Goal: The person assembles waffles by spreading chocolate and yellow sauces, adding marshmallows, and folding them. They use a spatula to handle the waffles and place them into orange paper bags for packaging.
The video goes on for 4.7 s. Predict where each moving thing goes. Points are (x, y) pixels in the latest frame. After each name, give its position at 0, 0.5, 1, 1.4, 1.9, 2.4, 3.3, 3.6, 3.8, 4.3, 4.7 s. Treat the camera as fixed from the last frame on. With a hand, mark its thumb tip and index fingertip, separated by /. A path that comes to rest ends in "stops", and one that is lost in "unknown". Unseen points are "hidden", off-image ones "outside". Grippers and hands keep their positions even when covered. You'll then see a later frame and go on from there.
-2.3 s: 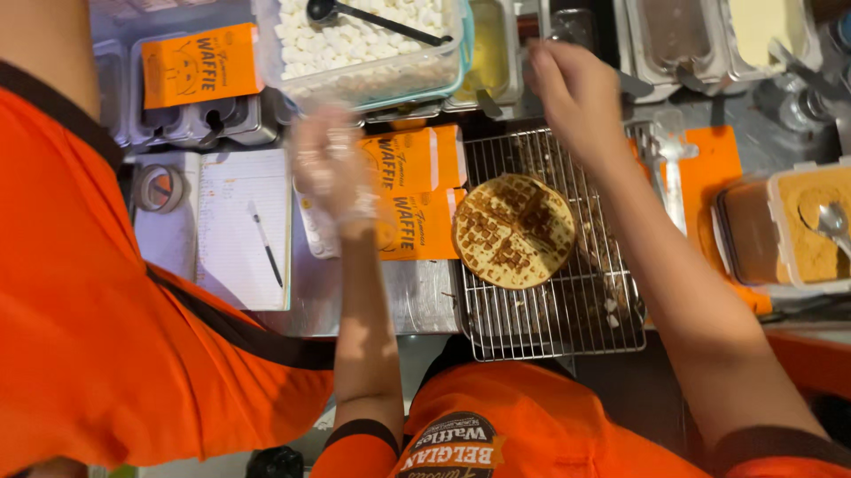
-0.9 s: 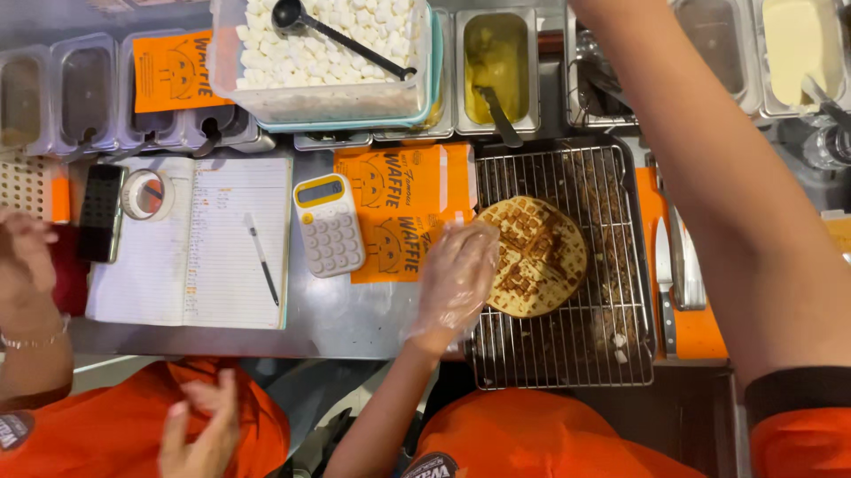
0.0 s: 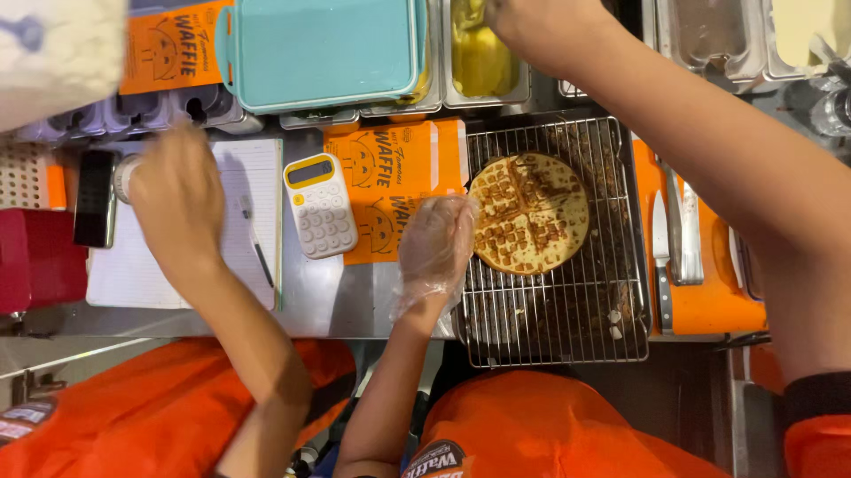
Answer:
metal spatula for yellow sauce: (476, 16) (525, 68) (635, 147) (583, 228) (585, 220) (593, 225) (543, 304) (592, 297) (620, 260) (480, 56) (552, 53)
left hand: (471, 211)/(463, 203) (467, 198)/(468, 194) (515, 190)/(526, 154) (527, 188)/(541, 152) (524, 184)/(541, 153) (520, 181)/(539, 151) (518, 182)/(537, 152) (520, 182)/(538, 149) (521, 173)/(532, 143) (444, 112)/(436, 94) (446, 120)/(443, 103)
right hand: (514, 32)/(511, 27) (561, 53)/(554, 50) (689, 194)/(684, 188) (631, 286)/(617, 256) (626, 271)/(606, 240) (635, 283)/(614, 252) (587, 352)/(566, 314) (634, 327)/(624, 330) (674, 306)/(659, 307) (511, 48)/(510, 41) (606, 57)/(598, 57)

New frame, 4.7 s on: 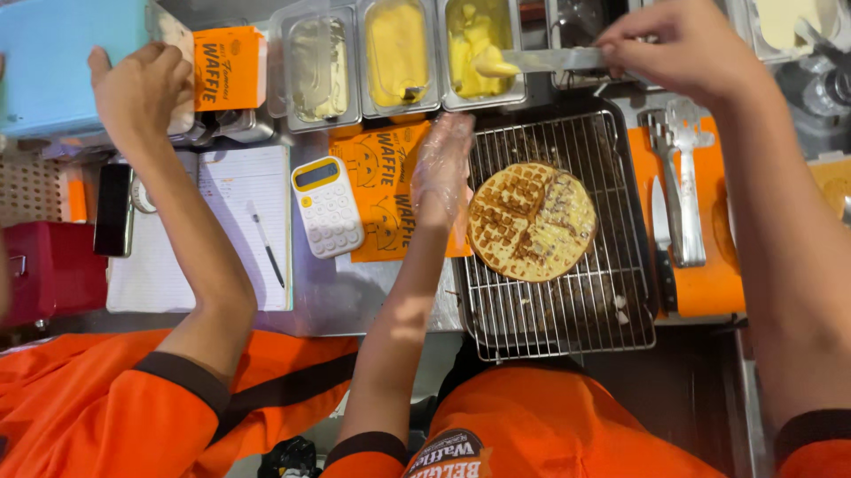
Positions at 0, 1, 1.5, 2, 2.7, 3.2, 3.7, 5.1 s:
round waffle with yellow and chocolate spread: (532, 222) (532, 222) (532, 222) (532, 222) (532, 222) (542, 199) (534, 157) (541, 152)
metal spatula for yellow sauce: (558, 60) (553, 297) (587, 227) (599, 279) (651, 210) (493, 35) stops
metal spatula for chocolate sauce: (629, 47) (629, 47) (629, 47) (629, 47) (629, 47) (629, 47) outside (693, 18)
left hand: (461, 129)/(455, 114) (522, 192)/(527, 153) (525, 196)/(530, 158) (528, 195)/(534, 155) (526, 190)/(531, 150) (521, 177)/(488, 150) (578, 190)/(589, 169) (550, 217)/(572, 193)
right hand: (612, 59)/(603, 60) (599, 346)/(584, 316) (623, 274)/(614, 252) (642, 336)/(633, 303) (691, 252)/(686, 229) (622, 29)/outside (633, 15)/(627, 6) (710, 31)/(707, 24)

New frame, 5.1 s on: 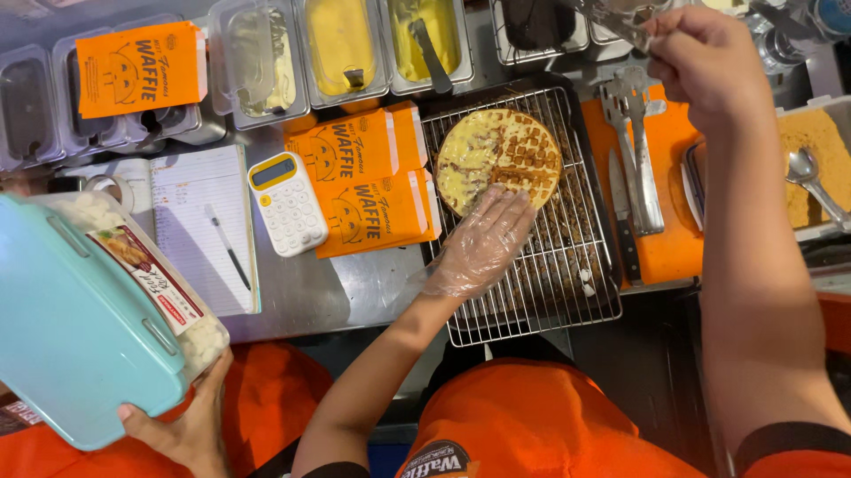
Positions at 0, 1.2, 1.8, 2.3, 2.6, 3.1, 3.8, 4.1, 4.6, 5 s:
metal spatula for chocolate sauce: (636, 27) (575, 138) (549, 129) (566, 183) (566, 177) (557, 166) (560, 207) (592, 206) (605, 29) (589, 29)
left hand: (509, 234)/(529, 209) (499, 231)/(516, 208) (500, 236)/(516, 212) (498, 237)/(517, 216) (494, 239)/(516, 219) (494, 238)/(516, 218) (509, 249)/(517, 232) stops
right hand: (654, 40)/(650, 32) (622, 173)/(610, 156) (590, 165)/(577, 143) (620, 223)/(606, 202) (613, 208)/(600, 190) (603, 206)/(594, 182) (605, 229)/(605, 226) (650, 229)/(646, 237) (668, 63)/(658, 57) (642, 16)/(637, 11)

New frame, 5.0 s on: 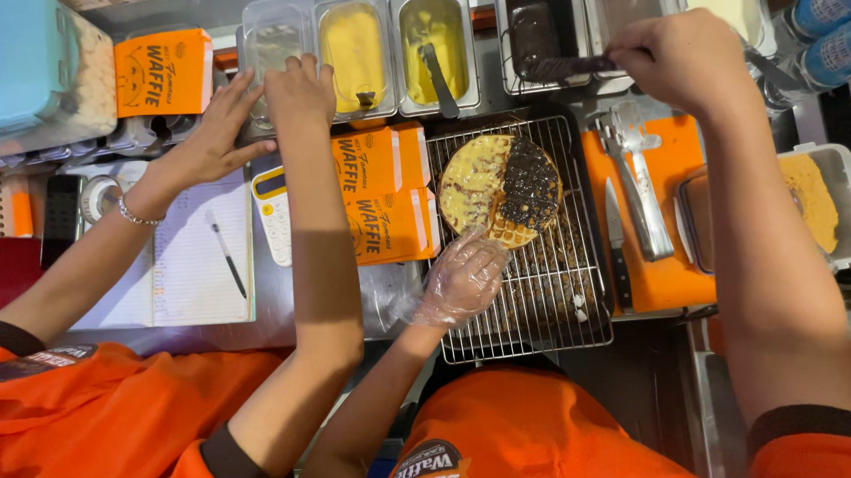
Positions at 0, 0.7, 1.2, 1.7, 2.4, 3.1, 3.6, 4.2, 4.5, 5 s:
round waffle with yellow and chocolate spread: (500, 191) (500, 191) (500, 191) (500, 191) (500, 191) (522, 192) (530, 170) (533, 181) (537, 185) (517, 188)
metal spatula for chocolate sauce: (578, 65) (556, 239) (536, 260) (558, 253) (565, 234) (605, 227) (570, 46) (563, 71) stops
metal tongs: (638, 183) (638, 183) (638, 183) (638, 183) (638, 183) (638, 183) (635, 172) (631, 160) (637, 151) (583, 249)
left hand: (497, 271)/(506, 253) (491, 277)/(503, 259) (489, 283)/(497, 268) (488, 282)/(493, 270) (487, 280)/(494, 270) (438, 122)/(481, 156) (548, 183)/(534, 146) (549, 172)/(520, 138) (545, 186)/(514, 173) (496, 178)/(501, 160)
right hand: (626, 57)/(622, 53) (600, 272)/(586, 249) (589, 292)/(559, 267) (607, 294)/(584, 266) (597, 280)/(584, 253) (632, 281)/(631, 253) (588, 61)/(593, 40) (647, 219)/(662, 200) (637, 198)/(657, 190) (587, 313)/(585, 300)

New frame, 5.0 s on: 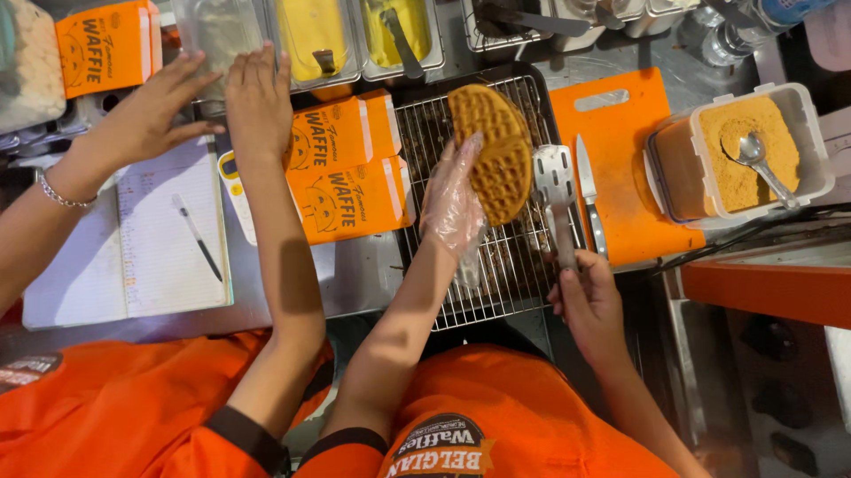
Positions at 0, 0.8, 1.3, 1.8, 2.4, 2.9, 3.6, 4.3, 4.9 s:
round waffle with yellow and chocolate spread: (493, 153) (497, 209) (490, 206) (458, 210) (473, 260) (393, 207) (469, 138) stops
metal tongs: (560, 212) (509, 232) (508, 225) (480, 226) (497, 269) (450, 215) (480, 167) (482, 84) (482, 84)
orange paper waffle bag: (350, 200) (346, 199) (348, 204) (358, 208) (413, 217) (354, 204) (390, 122) stops
left hand: (472, 143)/(476, 126) (366, 203)/(367, 191) (384, 201)/(380, 208) (378, 214)/(380, 227) (455, 267)/(448, 262) (361, 216)/(351, 205) (616, 247)/(624, 241) (850, 241)/(823, 237) (611, 228)/(619, 219)
right hand: (566, 275)/(564, 262) (538, 276)/(546, 257) (532, 260)/(539, 238) (511, 271)/(516, 249) (493, 285)/(492, 271) (487, 237)/(496, 225) (641, 249)/(664, 268) outside outside

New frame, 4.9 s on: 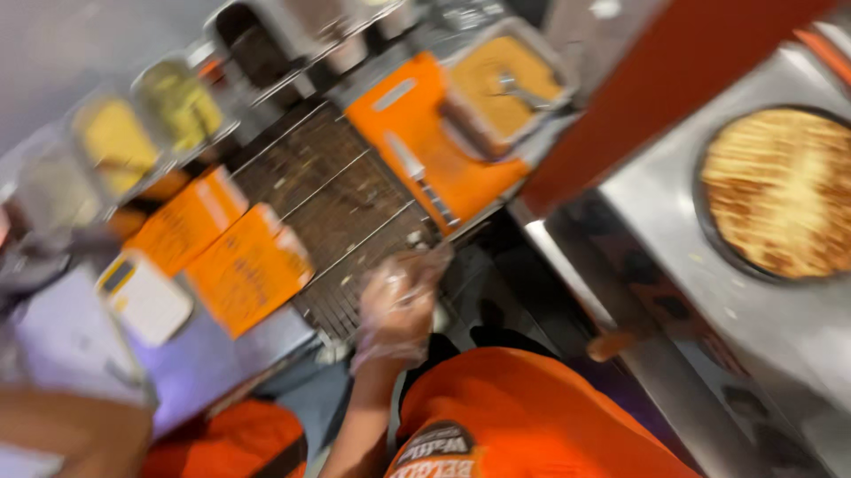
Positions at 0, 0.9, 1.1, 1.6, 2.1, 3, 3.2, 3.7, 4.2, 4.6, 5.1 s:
metal tongs: (312, 193) (378, 179) (684, 289) outside outside outside outside outside outside outside (507, 227)
plain round waffle: (785, 193) (785, 193) (785, 193) (785, 193) (824, 151) (819, 140) (810, 127) (842, 101) outside (787, 152) (444, 177)
left hand: (428, 280)/(434, 267) (311, 295)/(344, 303) (461, 297)/(476, 292) outside outside outside outside outside outside (697, 154)/(842, 153) (367, 181)/(415, 157)
right hand: (732, 206)/(726, 135) (427, 223)/(433, 215) (732, 332)/(706, 278) outside outside outside outside outside outside outside (539, 244)/(534, 214)

